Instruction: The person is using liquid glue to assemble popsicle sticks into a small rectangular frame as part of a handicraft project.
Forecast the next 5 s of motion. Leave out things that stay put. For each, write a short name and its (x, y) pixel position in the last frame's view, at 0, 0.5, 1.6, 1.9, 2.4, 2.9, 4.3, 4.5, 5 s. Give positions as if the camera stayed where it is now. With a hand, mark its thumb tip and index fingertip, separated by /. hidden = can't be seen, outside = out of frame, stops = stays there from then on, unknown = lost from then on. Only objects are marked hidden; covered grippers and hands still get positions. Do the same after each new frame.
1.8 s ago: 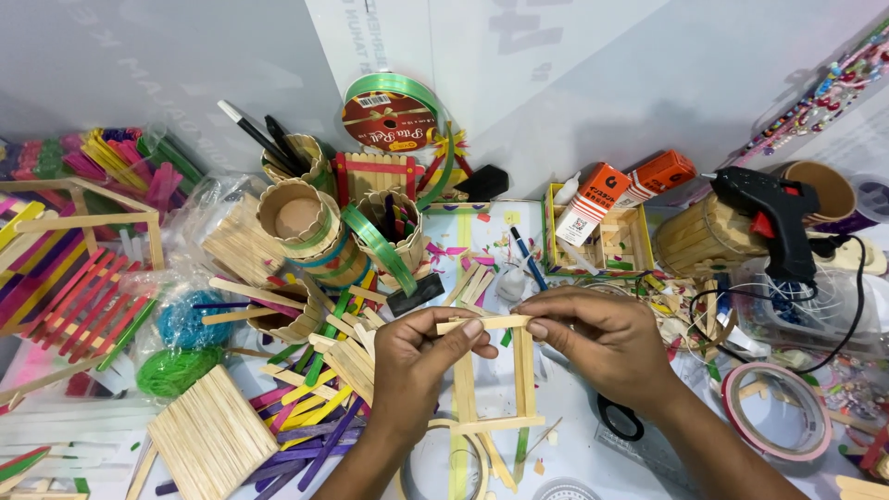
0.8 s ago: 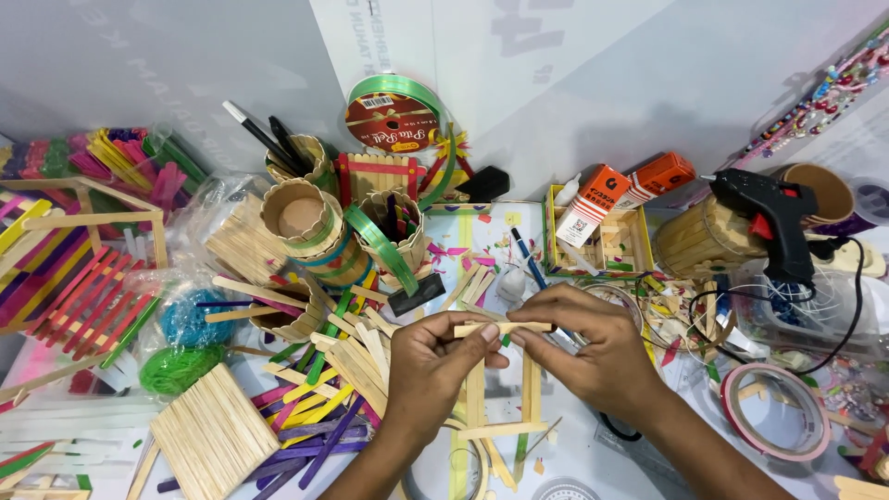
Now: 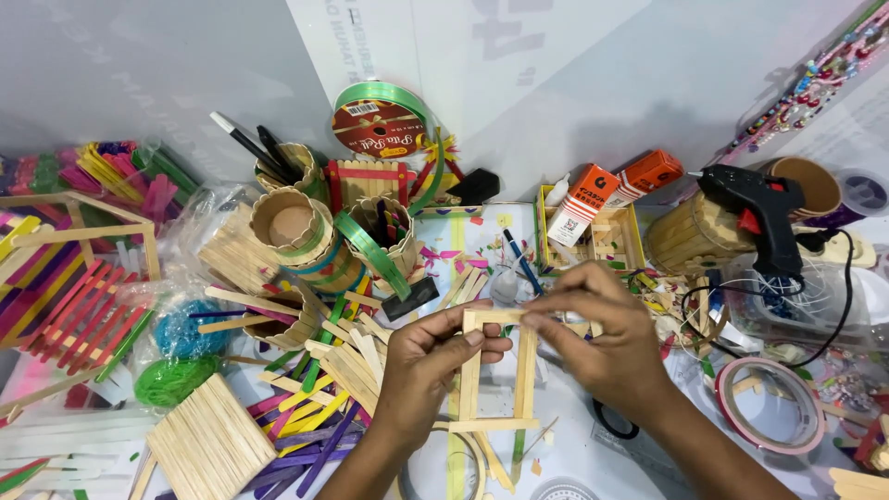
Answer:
plain wooden popsicle stick: (511, 318) (547, 311) (527, 310) (515, 311) (512, 315) (503, 313) (492, 316) (496, 319) (500, 324)
left hand: (480, 335)/(491, 308) (486, 328)/(489, 296) (483, 329)/(482, 292) (485, 330)/(487, 298) (482, 329)/(489, 299) (475, 321)/(485, 303) (475, 323)/(486, 309) (482, 325)/(493, 325) (488, 329)/(499, 327)
right hand: (532, 321)/(529, 311) (529, 321)/(538, 338) (561, 307)/(557, 291) (543, 313)/(552, 305) (540, 316)/(544, 309) (540, 316)/(548, 307) (532, 320)/(533, 294) (516, 332)/(511, 304) (511, 335)/(506, 314)

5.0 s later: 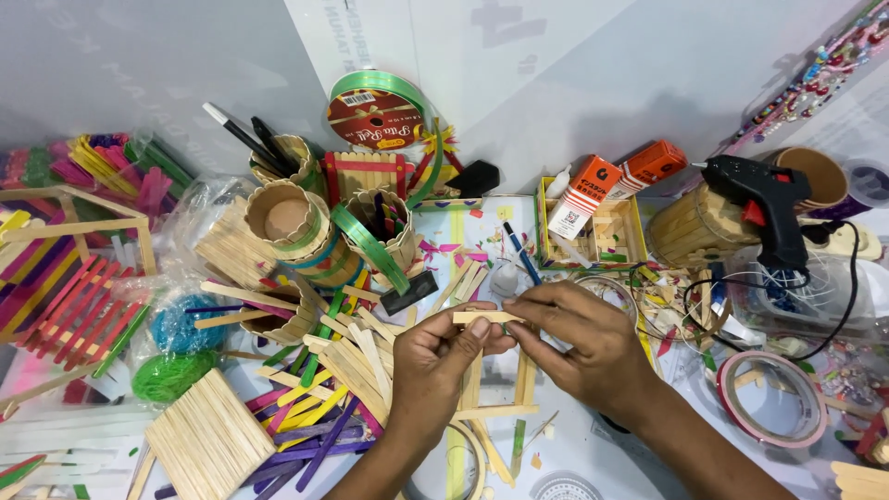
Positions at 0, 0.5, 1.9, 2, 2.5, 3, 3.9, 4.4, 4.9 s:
small rectangular popsicle stick frame: (497, 368) (498, 369) (492, 340) (496, 343) (501, 352) (495, 354) (469, 334) (467, 329) (462, 324)
plain wooden popsicle stick: (500, 318) (502, 318) (501, 345) (504, 352) (511, 365) (502, 363) (476, 345) stops
small white liquid glue bottle: (504, 281) (504, 281) (504, 281) (504, 281) (504, 281) (504, 281) (504, 281) (511, 277) (528, 257)
left hand: (488, 324)/(499, 321) (489, 323)/(498, 328) (496, 352)/(498, 335) (500, 362)/(499, 340) (502, 377)/(502, 357) (498, 368)/(494, 355) (476, 351)/(471, 342) (468, 349)/(468, 337) (465, 348)/(466, 339)
right hand: (511, 329)/(506, 308) (511, 329)/(508, 310) (522, 345)/(523, 323) (527, 354)/(528, 318) (546, 352)/(531, 332) (535, 354)/(526, 340) (556, 304)/(554, 263) (507, 294)/(518, 261) (511, 272)/(527, 288)

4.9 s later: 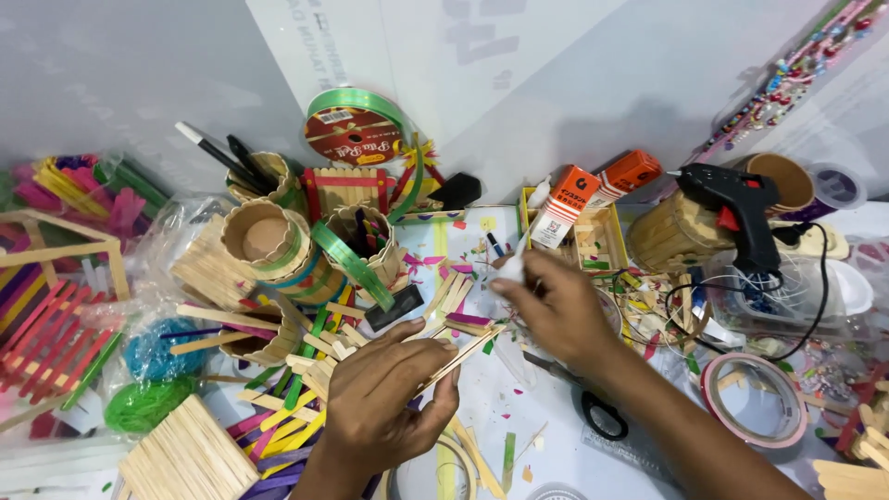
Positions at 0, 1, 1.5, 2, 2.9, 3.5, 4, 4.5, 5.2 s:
small rectangular popsicle stick frame: (447, 343) (443, 341) (446, 342) (447, 342) (448, 343) (448, 343) (447, 344) (461, 353) (481, 368)
plain wooden popsicle stick: (457, 360) (449, 355) (452, 355) (454, 355) (457, 356) (457, 357) (456, 357) (468, 364) (495, 376)
small white liquid glue bottle: (511, 272) (611, 289) (611, 292) (610, 292) (610, 291) (610, 292) (619, 289) (579, 304) (577, 346)
left hand: (451, 367)/(452, 358) (446, 360)/(444, 354) (447, 358)/(445, 353) (449, 360)/(446, 354) (450, 361)/(448, 355) (450, 361)/(450, 357) (449, 361)/(449, 357) (469, 369)/(464, 360) (478, 386)/(482, 376)
right hand: (496, 285)/(513, 300) (611, 305)/(612, 272) (631, 300)/(613, 277) (626, 302)/(611, 276) (628, 300)/(613, 277) (626, 300)/(614, 279) (640, 294)/(621, 273) (569, 326)/(542, 290) (521, 368)/(517, 342)

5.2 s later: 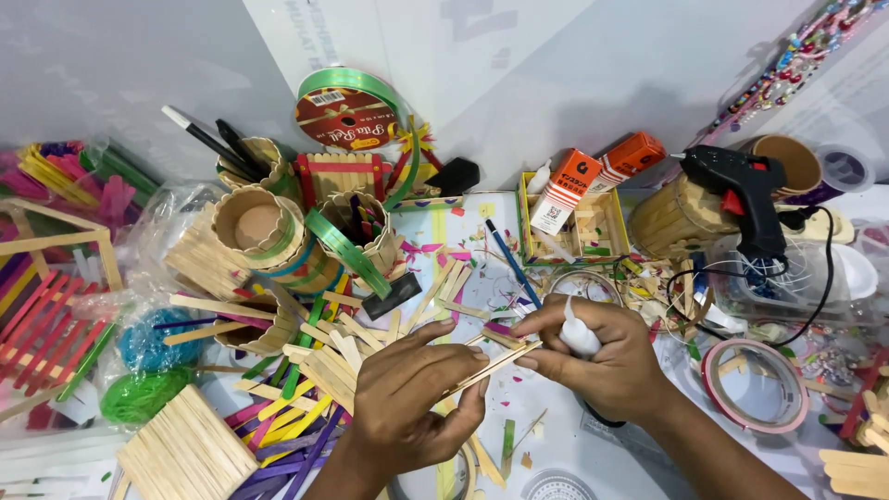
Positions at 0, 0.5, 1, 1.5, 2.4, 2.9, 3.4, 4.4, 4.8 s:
small rectangular popsicle stick frame: (481, 358) (480, 358) (479, 357) (476, 355) (441, 331) (445, 332) stops
plain wooden popsicle stick: (495, 367) (495, 368) (496, 371) (494, 370) (450, 348) stops
small white liquid glue bottle: (579, 336) (581, 338) (581, 339) (581, 341) (624, 285) (640, 285) stops
left hand: (478, 376)/(481, 367) (481, 378)/(482, 368) (480, 379)/(480, 370) (479, 379)/(476, 369) (441, 353)/(443, 348) stops
right hand: (522, 358)/(517, 332) (523, 361)/(519, 331) (523, 362)/(521, 333) (522, 363)/(521, 331) (623, 306)/(598, 264) (638, 296)/(636, 265) stops

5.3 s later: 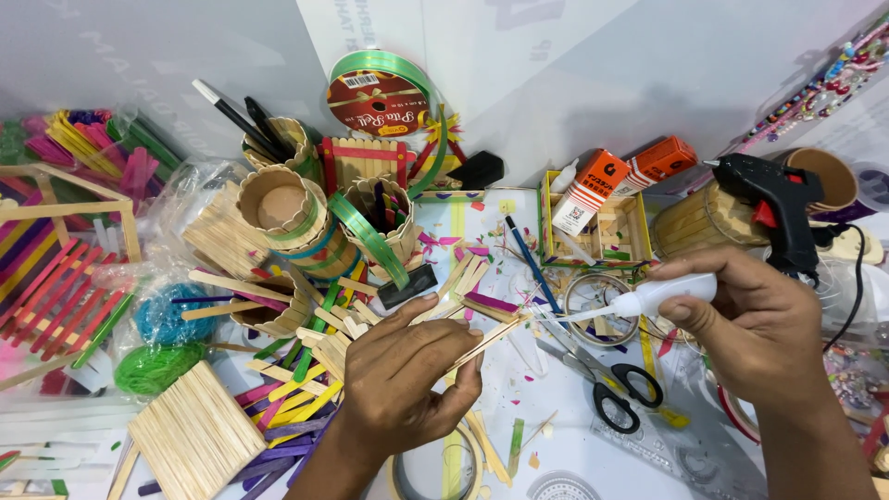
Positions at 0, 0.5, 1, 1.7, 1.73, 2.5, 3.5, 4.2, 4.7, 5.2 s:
small rectangular popsicle stick frame: (474, 326) (474, 327) (474, 328) (500, 344) (500, 346) (503, 351) (504, 350) (504, 350) (501, 347) (493, 332)
plain wooden popsicle stick: (482, 344) (482, 345) (483, 346) (511, 359) (511, 359) (521, 368) (522, 369) (522, 370) (519, 361) (503, 352)
small white liquid glue bottle: (667, 294) (667, 295) (668, 294) (604, 333) (603, 334) (608, 341) (609, 351) (611, 356) (603, 354) (607, 337)
left hand: (472, 348)/(473, 344) (472, 348)/(473, 347) (472, 348)/(473, 347) (498, 365)/(499, 359) (499, 366)/(500, 360) (505, 374)/(507, 365) (504, 375)/(506, 366) (505, 378)/(506, 369) (508, 374)/(513, 355) (500, 360)/(501, 347)
right hand: (663, 302)/(664, 274) (662, 303)/(664, 273) (663, 301)/(665, 273) (544, 362)/(539, 300) (543, 362)/(538, 309) (547, 364)/(546, 333) (545, 369)/(550, 334) (547, 372)/(548, 337) (539, 364)/(541, 333) (548, 367)/(557, 311)

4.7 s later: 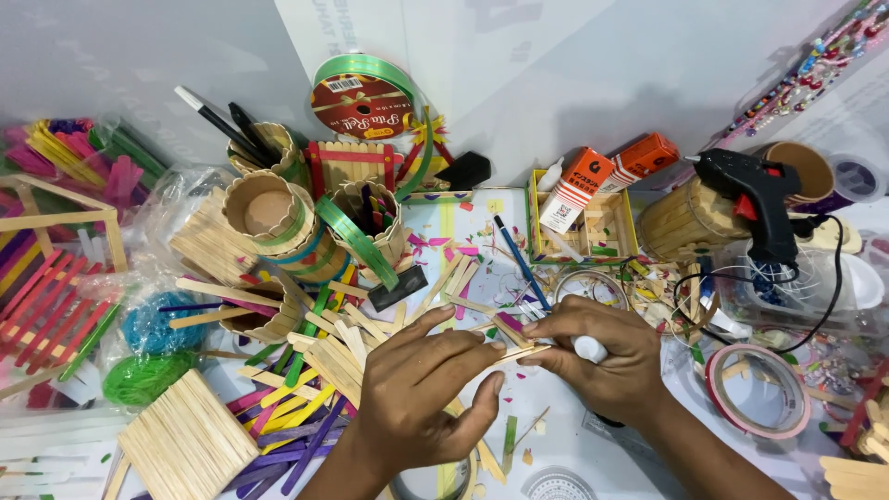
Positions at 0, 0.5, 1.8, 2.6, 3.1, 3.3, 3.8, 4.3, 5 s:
small rectangular popsicle stick frame: (489, 344) (479, 330) (460, 314) (463, 315) (464, 315) (464, 315) (465, 315) (466, 318) (477, 326)
plain wooden popsicle stick: (507, 358) (490, 350) (474, 355) (478, 356) (479, 356) (478, 356) (480, 356) (479, 359) (491, 359)
small white liquid glue bottle: (589, 349) (594, 331) (656, 281) (658, 287) (658, 286) (658, 286) (658, 287) (653, 286) (583, 333)
left hand: (496, 371)/(500, 352) (487, 357)/(488, 345) (467, 361)/(462, 351) (470, 359)/(468, 353) (470, 361)/(468, 351) (471, 361)/(469, 351) (470, 362)/(468, 353) (470, 363)/(468, 354) (480, 361)/(484, 355)
right hand: (527, 360)/(529, 330) (536, 364)/(544, 308) (670, 287)/(656, 246) (669, 294)/(660, 257) (669, 292)/(664, 258) (668, 293)/(662, 259) (667, 292)/(665, 261) (658, 306)/(658, 262) (539, 357)/(541, 334)

